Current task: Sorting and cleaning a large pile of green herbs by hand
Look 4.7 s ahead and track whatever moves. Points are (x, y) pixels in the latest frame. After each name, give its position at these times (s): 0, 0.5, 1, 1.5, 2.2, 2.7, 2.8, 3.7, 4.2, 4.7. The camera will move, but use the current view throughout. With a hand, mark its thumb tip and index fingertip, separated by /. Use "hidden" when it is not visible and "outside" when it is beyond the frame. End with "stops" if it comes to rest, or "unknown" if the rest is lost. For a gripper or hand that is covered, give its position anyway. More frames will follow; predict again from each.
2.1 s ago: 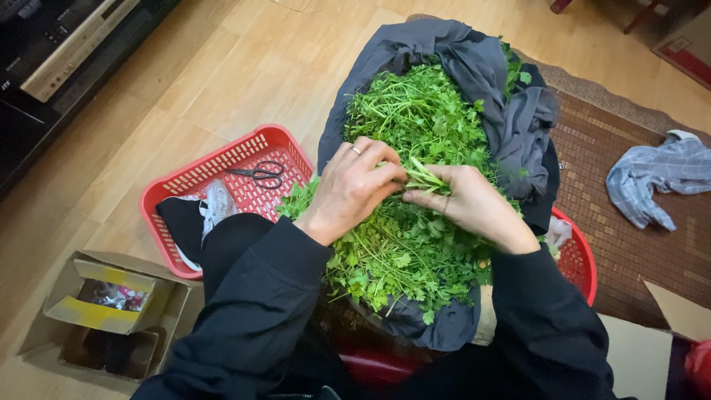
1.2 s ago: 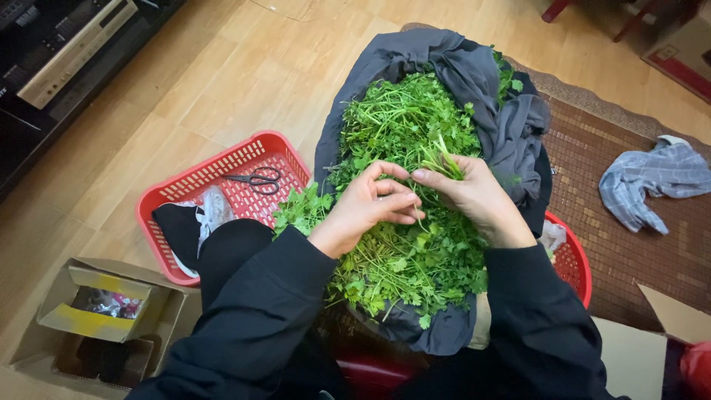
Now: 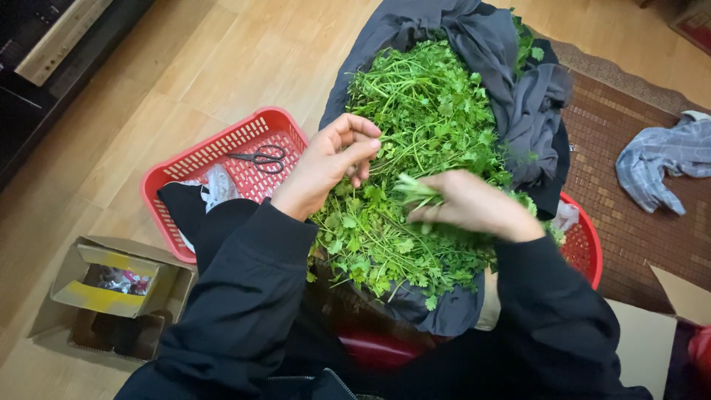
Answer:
bunch of green herbs: (439, 206) (472, 188) (566, 166) (477, 174) (478, 169) (494, 168) (517, 166) (665, 199) (635, 218) (541, 247)
left hand: (377, 143)/(376, 132) (400, 198)/(403, 183) (387, 219)/(385, 211) (422, 231)/(395, 228) (432, 200)/(423, 183) (401, 178)/(403, 162) (409, 202)/(416, 187) (423, 225)/(427, 211) (407, 207)/(414, 193) (405, 214)/(416, 197)
right hand: (413, 221)/(413, 214) (448, 202)/(445, 190) (551, 133)/(546, 132) (446, 173)/(452, 160) (441, 172)/(445, 169) (481, 160)/(489, 140) (492, 150)/(496, 131) outside (656, 203)/(660, 198) (511, 247)/(507, 244)

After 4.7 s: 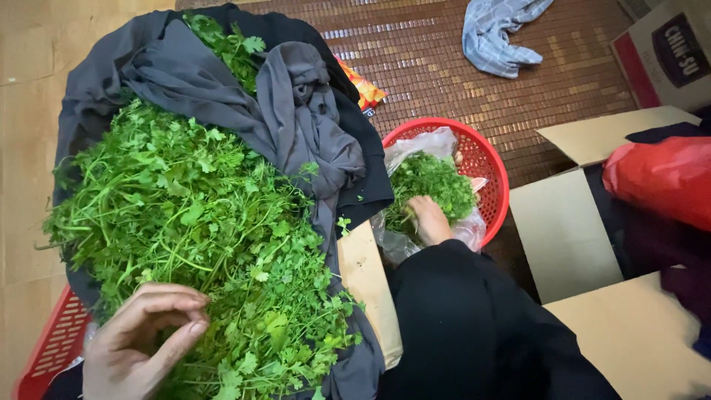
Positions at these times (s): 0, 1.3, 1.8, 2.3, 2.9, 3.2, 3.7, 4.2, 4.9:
left hand: (198, 333)/(197, 305) (203, 334)/(201, 305) (204, 334)/(202, 306) (206, 336)/(204, 310) (211, 341)/(206, 318) stops
right hand: (407, 210)/(403, 207) (441, 228)/(432, 210) (430, 208)/(421, 182) (442, 201)/(442, 191) (404, 217)/(403, 197) (438, 206)/(431, 199) (437, 202)/(435, 196) (435, 197)/(435, 195) (437, 198)/(442, 200)

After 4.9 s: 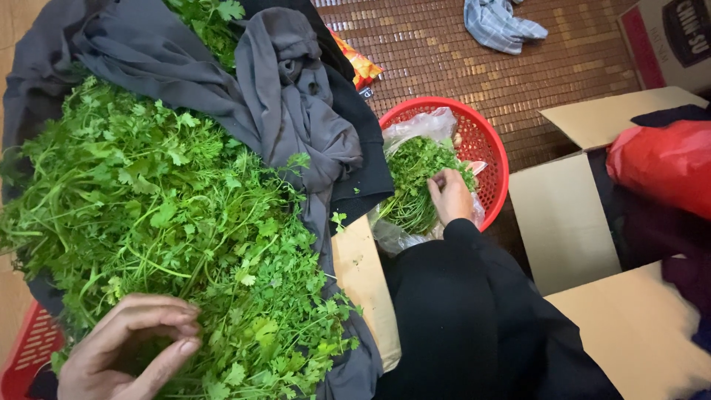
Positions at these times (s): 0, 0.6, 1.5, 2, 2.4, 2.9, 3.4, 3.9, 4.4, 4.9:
left hand: (194, 349)/(188, 322) (195, 351)/(190, 322) (65, 384)/(49, 367) (101, 387)/(79, 380) (115, 382)/(94, 378) (118, 391)/(100, 390) (110, 388)/(92, 385) (180, 397)/(146, 399) outside (184, 396)/(143, 387)
right hand: (432, 183)/(437, 185) (433, 173)/(436, 175) (289, 318)/(282, 304) (218, 314)/(201, 299) (254, 342)/(224, 286) (246, 310)/(229, 301) (230, 313)/(204, 287) (240, 342)/(191, 295) (263, 309)/(214, 264) (261, 306)/(229, 260)

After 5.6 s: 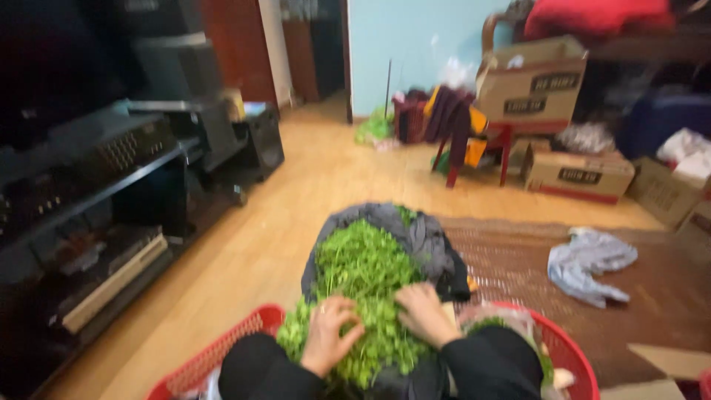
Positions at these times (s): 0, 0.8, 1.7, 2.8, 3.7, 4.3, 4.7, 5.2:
bunch of green herbs: hidden hidden hidden hidden (392, 245) (391, 266) (381, 279) (377, 289)
left hand: (362, 327)/(354, 329) (346, 291)/(336, 277) (345, 297)/(335, 280) (337, 290)/(337, 283) (339, 293)/(337, 281) (338, 290)/(333, 278) (337, 290)/(332, 279) (327, 283)/(329, 281)
right hand: (403, 314)/(396, 300) (391, 281)/(381, 270) (369, 268)/(364, 258) (363, 271)/(358, 267) (402, 219)/(398, 216) (380, 256)/(379, 248) (372, 286)/(369, 283) (374, 302)/(369, 301)

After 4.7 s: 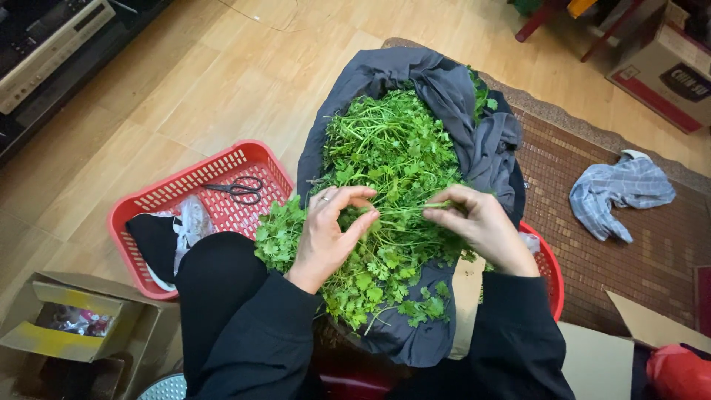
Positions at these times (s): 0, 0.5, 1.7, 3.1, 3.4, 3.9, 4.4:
bunch of green herbs: (447, 217) (441, 238) (413, 219) (455, 214) (446, 212) (421, 218) (485, 212)
left hand: (377, 215)/(374, 195) (367, 203)/(370, 199) (368, 205)/(370, 187) (400, 228)/(392, 201) (408, 237)/(400, 209) (393, 221)/(389, 217) (379, 211)/(373, 211)
right hand: (430, 221)/(425, 214) (430, 258)/(421, 248) (393, 224)/(388, 215) (460, 181)/(450, 185) (431, 190)/(424, 195) (401, 218)/(403, 215) (518, 174)/(515, 168)

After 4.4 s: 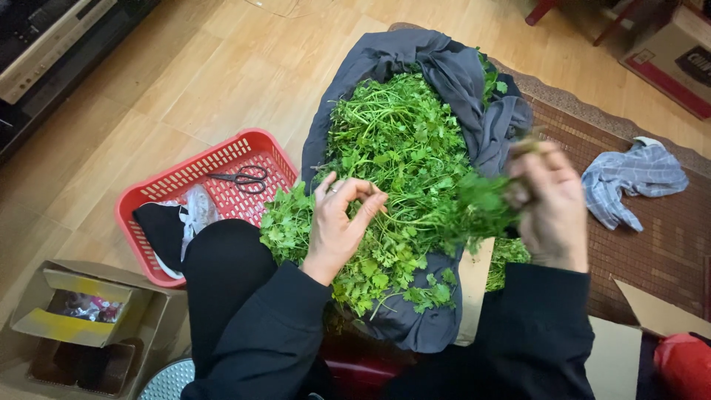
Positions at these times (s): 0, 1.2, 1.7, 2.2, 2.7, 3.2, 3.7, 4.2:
bunch of green herbs: (491, 198) (454, 213) (519, 216) (503, 215) (431, 221) (443, 211) (439, 209) (423, 213)
left hand: (382, 198)/(376, 198) (378, 204)/(374, 181) (341, 187)/(344, 184) (386, 213)/(386, 206) (388, 222)/(384, 212) (401, 228)/(390, 195) (390, 214)/(390, 203) (388, 211)/(391, 204)
right hand: (526, 158)/(522, 152) (445, 196)/(448, 194) (544, 156)/(524, 171) (538, 167)/(529, 166) (413, 219)/(401, 210) (423, 210)/(419, 200) (420, 209)/(413, 202) (408, 212)/(397, 204)

